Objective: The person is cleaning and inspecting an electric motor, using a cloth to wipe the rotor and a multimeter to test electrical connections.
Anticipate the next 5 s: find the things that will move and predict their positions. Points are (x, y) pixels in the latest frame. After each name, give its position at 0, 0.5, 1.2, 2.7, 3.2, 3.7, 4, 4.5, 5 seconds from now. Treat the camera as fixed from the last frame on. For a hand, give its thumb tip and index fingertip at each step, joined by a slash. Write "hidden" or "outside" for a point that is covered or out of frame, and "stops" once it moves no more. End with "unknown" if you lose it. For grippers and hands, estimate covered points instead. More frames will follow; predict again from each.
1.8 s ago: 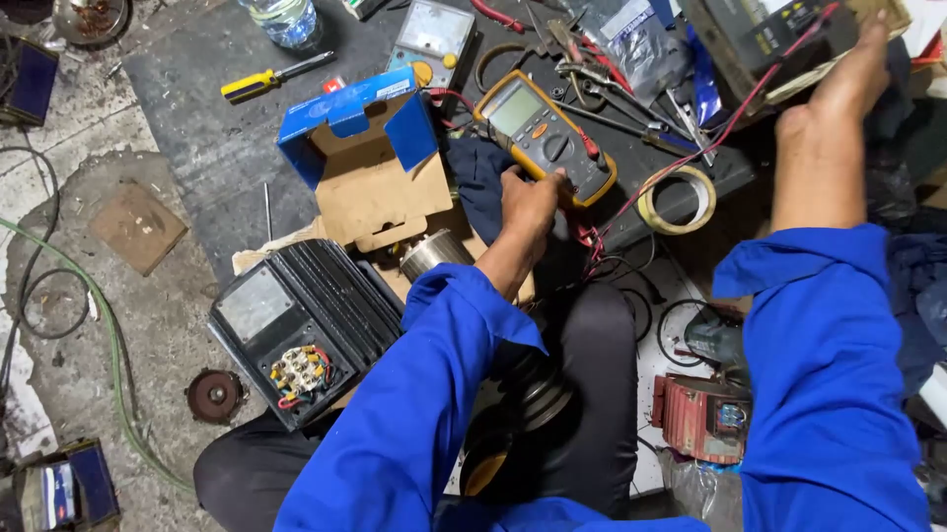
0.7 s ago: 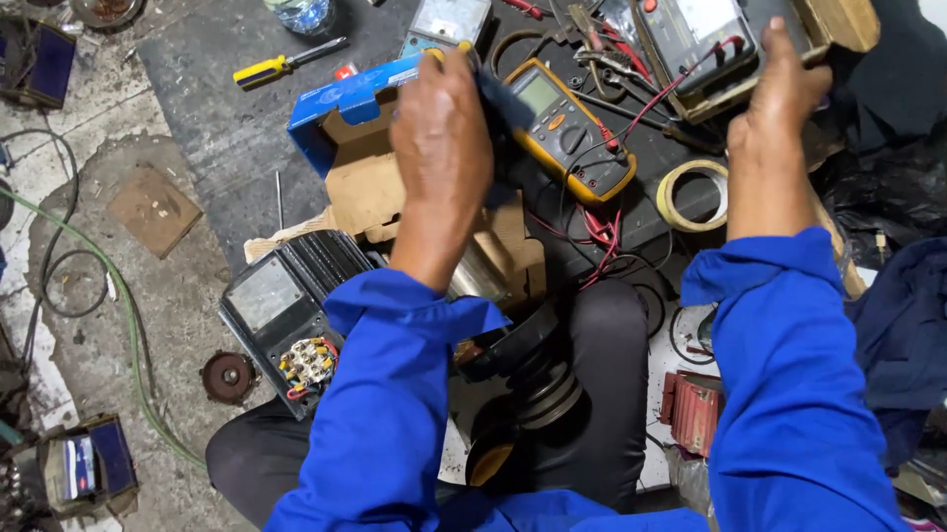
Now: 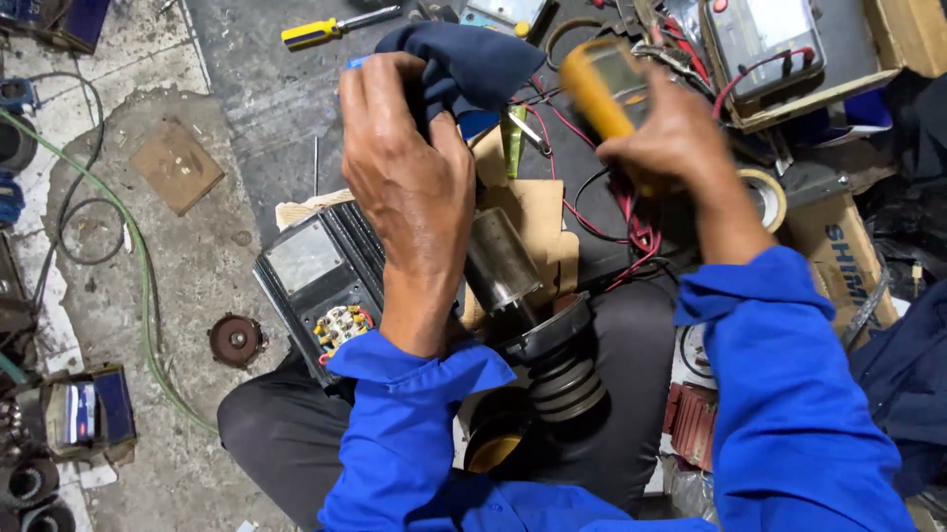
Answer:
dark blue cloth: (466, 66) (548, 85) (574, 190) stops
yellow multimeter: (621, 103) (704, 105) (661, 205) stops
left hand: (424, 115)/(414, 71) (502, 130)/(496, 86) outside outside outside (359, 451)/(318, 415) (359, 445)/(322, 410) (366, 439)/(321, 409) (370, 418)/(331, 393)
right hand: (605, 159)/(643, 66) (682, 157)/(740, 63) (672, 277)/(684, 221) outside outside outside outside outside outside

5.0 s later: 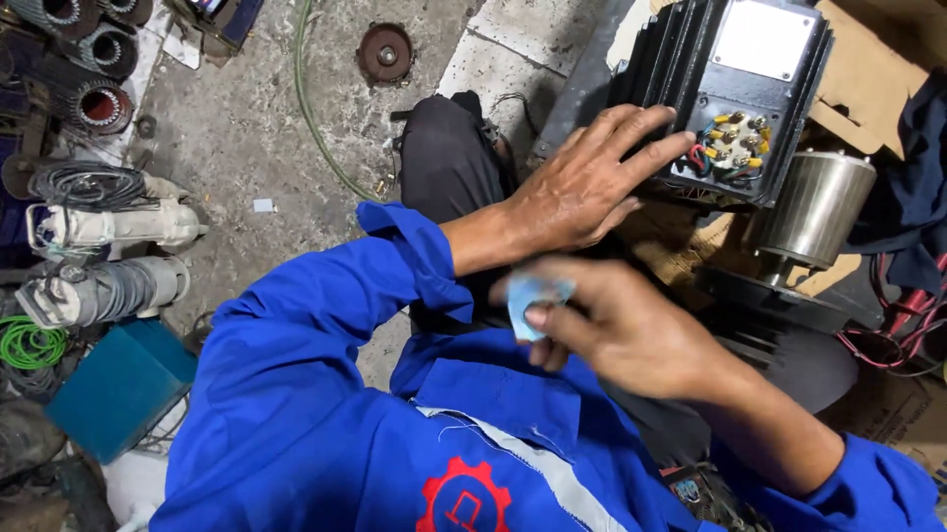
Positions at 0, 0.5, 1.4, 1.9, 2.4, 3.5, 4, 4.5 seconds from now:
dark blue cloth: (917, 192) (917, 192) (917, 192) (917, 192) (917, 192) (917, 192) (923, 167) (940, 173)
black finned motor housing: (732, 100) (732, 100) (732, 100) (732, 100) (732, 100) (789, 93) (840, 66) (867, 36)
small folded light blue paper: (536, 303) (491, 450) (481, 461) (475, 467) hidden hidden hidden hidden
left hand: (623, 198)/(684, 135) (624, 193)/(685, 134) (620, 192)/(682, 130) (653, 206)/(682, 149) (648, 188)/(678, 150) (744, 151)/(707, 135) (823, 125)/(801, 72) (835, 94)/(785, 70)
right hand: (538, 319)/(499, 298) (544, 442)/(495, 451) (529, 457)/(532, 458) (511, 473)/(507, 449) (532, 497)/(513, 463) (579, 414)/(591, 416) (908, 222)/outside unknown

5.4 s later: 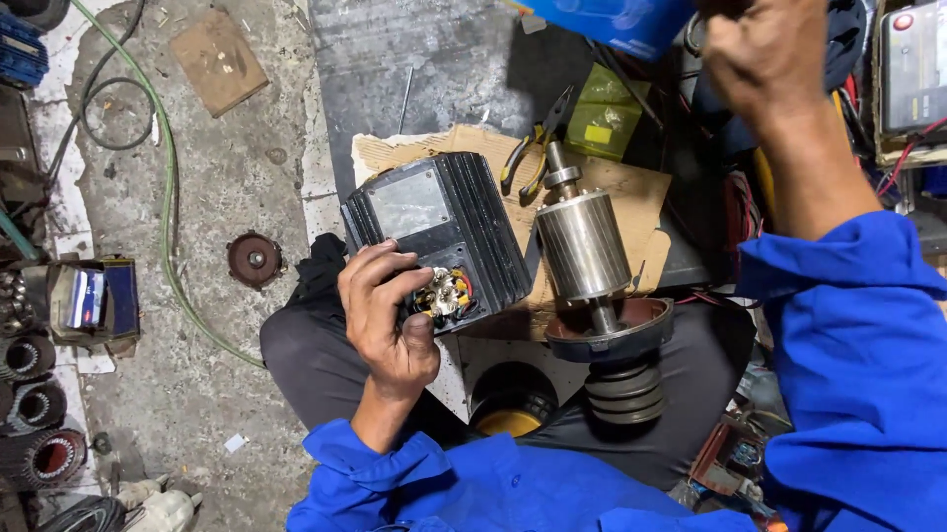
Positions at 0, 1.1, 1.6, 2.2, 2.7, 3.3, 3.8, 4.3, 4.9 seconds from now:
open blue cardboard box: (614, 21) outside hidden hidden hidden hidden hidden hidden hidden
black finned motor housing: (434, 241) (431, 236) (434, 237) (430, 245) (431, 253) (419, 262) (427, 246) (427, 240) (436, 233)
left hand: (425, 318)/(432, 277) (420, 313)/(428, 272) (423, 311)/(429, 275) (418, 332)/(427, 285) (411, 347)/(424, 302) (401, 370)/(412, 326) (410, 345)/(418, 302) (419, 333)/(427, 298) (363, 308)/(346, 280)
right hand: (727, 30)/(711, 17) outside unknown

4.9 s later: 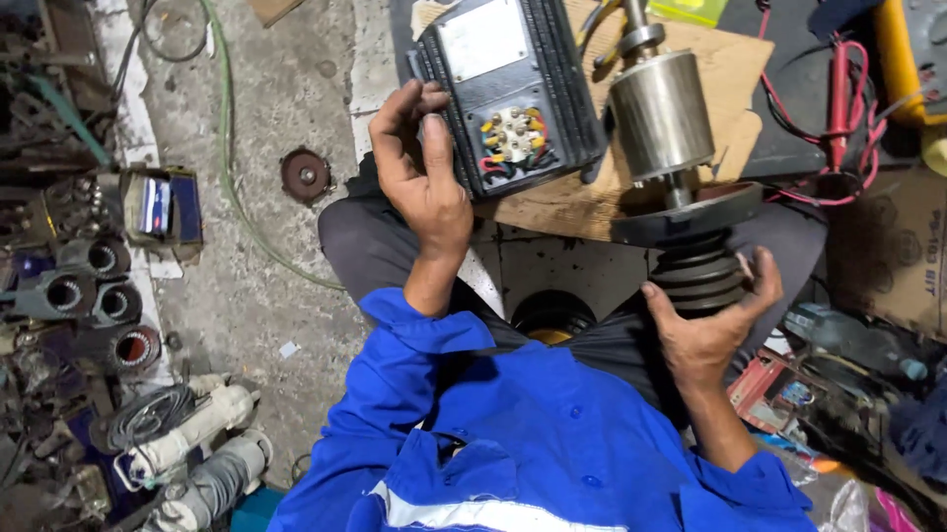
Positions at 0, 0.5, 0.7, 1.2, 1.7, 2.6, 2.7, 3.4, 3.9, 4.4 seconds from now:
steel rotor with end cover and pulley: (678, 192) (672, 194) (697, 198) (698, 195) (723, 263) (671, 367) (658, 359) (601, 300) (586, 288) (578, 276)
left hand: (438, 123)/(422, 89) (544, 256)/(558, 275) (625, 233)/(639, 221) (636, 166)/(641, 178) (689, 188)/(705, 192) (618, 329)/(635, 293) (601, 317)/(619, 285) (549, 249)/(573, 232) (538, 235)/(553, 205) (534, 225)/(550, 196)
right hand: (650, 284)/(763, 254) (689, 288)/(751, 258) (724, 286)/(755, 256) (766, 275)/(734, 261) (800, 348)/(764, 317) (733, 462)/(718, 425) (720, 449)/(699, 403) (650, 404)/(643, 350) (630, 388)/(624, 341) (616, 389)/(614, 337)

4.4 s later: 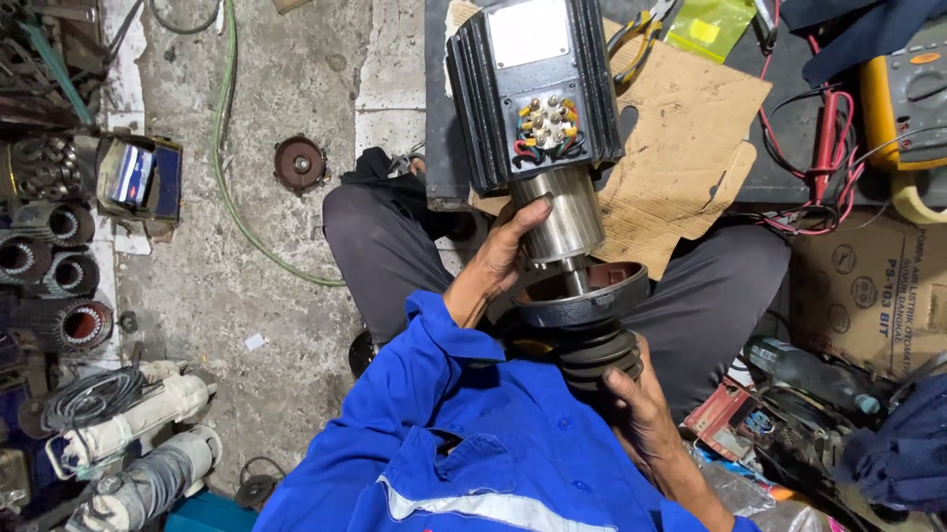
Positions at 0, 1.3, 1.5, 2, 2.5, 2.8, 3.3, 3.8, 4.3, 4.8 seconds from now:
steel rotor with end cover and pulley: (574, 273) (568, 263) (564, 265) (563, 257) stops
left hand: (542, 214)/(554, 194) (533, 240)/(541, 209) (533, 240)/(539, 204) (534, 225)/(537, 202) (538, 189)/(506, 127) (534, 185)/(518, 130) (524, 185)/(512, 140) (550, 185)/(503, 121) (565, 167)/(538, 97) (559, 167)/(533, 101)
right hand: (608, 379)/(604, 334) (598, 366)/(590, 323) (595, 367)/(585, 320) (594, 359)/(583, 316) (596, 351)/(581, 310) (593, 350)/(580, 306) (588, 357)/(577, 317) (593, 349)/(580, 309) stops

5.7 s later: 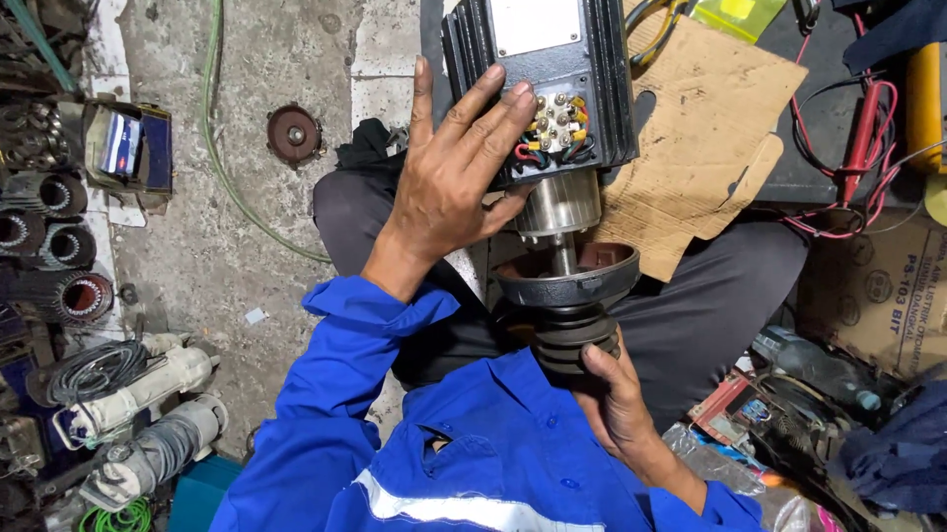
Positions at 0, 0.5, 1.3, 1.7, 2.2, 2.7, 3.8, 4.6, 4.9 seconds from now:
steel rotor with end cover and pulley: (564, 256) (562, 259) (568, 246) (564, 229) (559, 197) (554, 197) (554, 199) (566, 199) (563, 202)
left hand: (531, 178)/(534, 103) (526, 174)/(519, 107) (512, 245)/(514, 234) (522, 221)/(500, 208) (498, 178)/(468, 169) (508, 207)/(495, 167) (481, 181)/(463, 168) (488, 187)/(470, 183) (494, 188)/(471, 187)
right hand: (589, 358)/(577, 313) (587, 358)/(578, 321) (589, 350)/(588, 310) (585, 328)/(583, 293) (574, 279)/(576, 257) (573, 278)/(570, 248) (569, 261)/(573, 231) (614, 150)/(648, 115) (621, 147)/(639, 121)

